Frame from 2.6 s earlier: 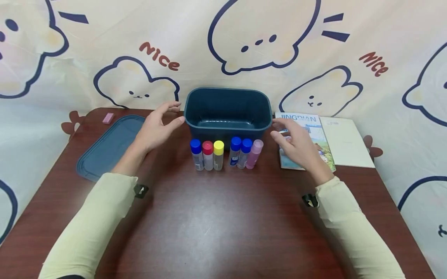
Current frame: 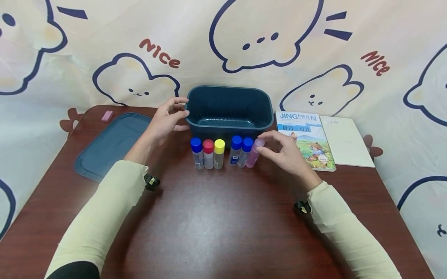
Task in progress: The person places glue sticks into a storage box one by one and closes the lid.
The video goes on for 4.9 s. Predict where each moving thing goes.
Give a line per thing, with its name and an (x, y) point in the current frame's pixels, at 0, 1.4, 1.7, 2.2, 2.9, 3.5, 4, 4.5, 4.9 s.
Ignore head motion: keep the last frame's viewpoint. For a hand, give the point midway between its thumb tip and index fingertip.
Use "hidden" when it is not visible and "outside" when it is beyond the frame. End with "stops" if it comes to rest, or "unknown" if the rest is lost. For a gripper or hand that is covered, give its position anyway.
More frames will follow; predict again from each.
pink glue stick: (255, 153) (265, 141) (268, 136) (270, 128) (272, 116) (271, 108) (265, 107) (257, 107) (254, 107)
right hand: (253, 143) (268, 128) (272, 122) (278, 113) (289, 101) (285, 97) (275, 95) (264, 94) (260, 93)

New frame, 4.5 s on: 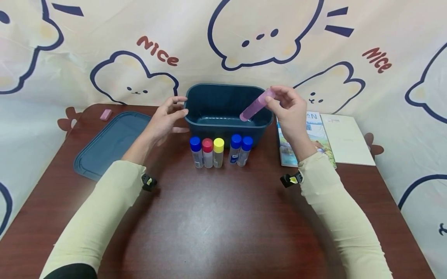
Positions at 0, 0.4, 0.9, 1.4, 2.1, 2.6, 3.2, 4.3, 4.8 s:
pink glue stick: (257, 105) (254, 105) (251, 105) (247, 103) (245, 102) (242, 104) (240, 104) (237, 109) (237, 109)
right hand: (264, 92) (259, 91) (255, 90) (247, 86) (244, 85) (240, 86) (237, 88) (234, 96) (235, 95)

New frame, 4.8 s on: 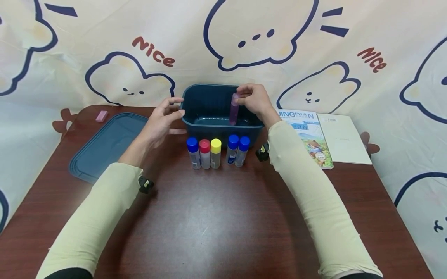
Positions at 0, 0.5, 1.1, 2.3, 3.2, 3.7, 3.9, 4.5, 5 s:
right hand: (232, 95) (233, 92) (236, 88) (239, 99) (245, 114) (248, 122) (250, 125) (248, 132) (247, 138)

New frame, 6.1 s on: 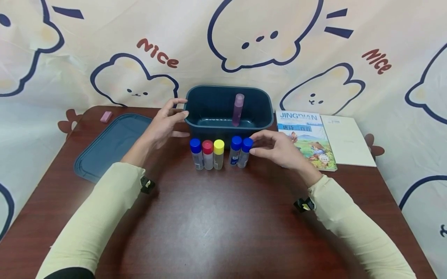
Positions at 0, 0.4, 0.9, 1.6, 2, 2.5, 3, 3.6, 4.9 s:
clear glue stick with blue cap: (245, 153) (245, 153) (247, 151) (250, 149) (253, 141) (257, 133) (255, 126) (254, 121) (247, 105)
right hand: (246, 145) (243, 145) (245, 142) (250, 137) (256, 130) (262, 120) (261, 114) (262, 108) (259, 94)

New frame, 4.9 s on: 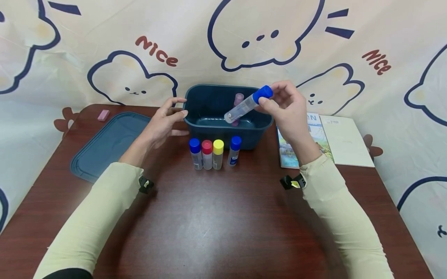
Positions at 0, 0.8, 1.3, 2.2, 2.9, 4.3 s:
clear glue stick with blue cap: (248, 105) (245, 104) (244, 106) (242, 109) (239, 112) (238, 113)
right hand: (259, 93) (249, 91) (245, 92) (241, 98) (237, 103) (243, 101)

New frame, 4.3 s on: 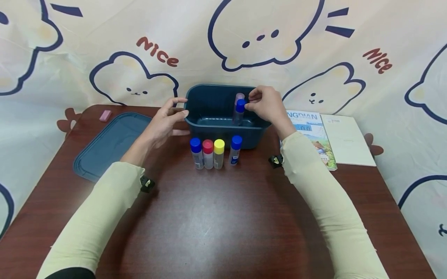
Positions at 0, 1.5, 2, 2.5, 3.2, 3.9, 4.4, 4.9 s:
blue-capped glue stick with blue label: (235, 150) (235, 150) (235, 150) (235, 150) (236, 151) (235, 151) (238, 146) (240, 139)
right hand: (243, 100) (236, 120) (237, 131) (232, 139) (231, 142) (231, 141) (234, 135) (239, 125)

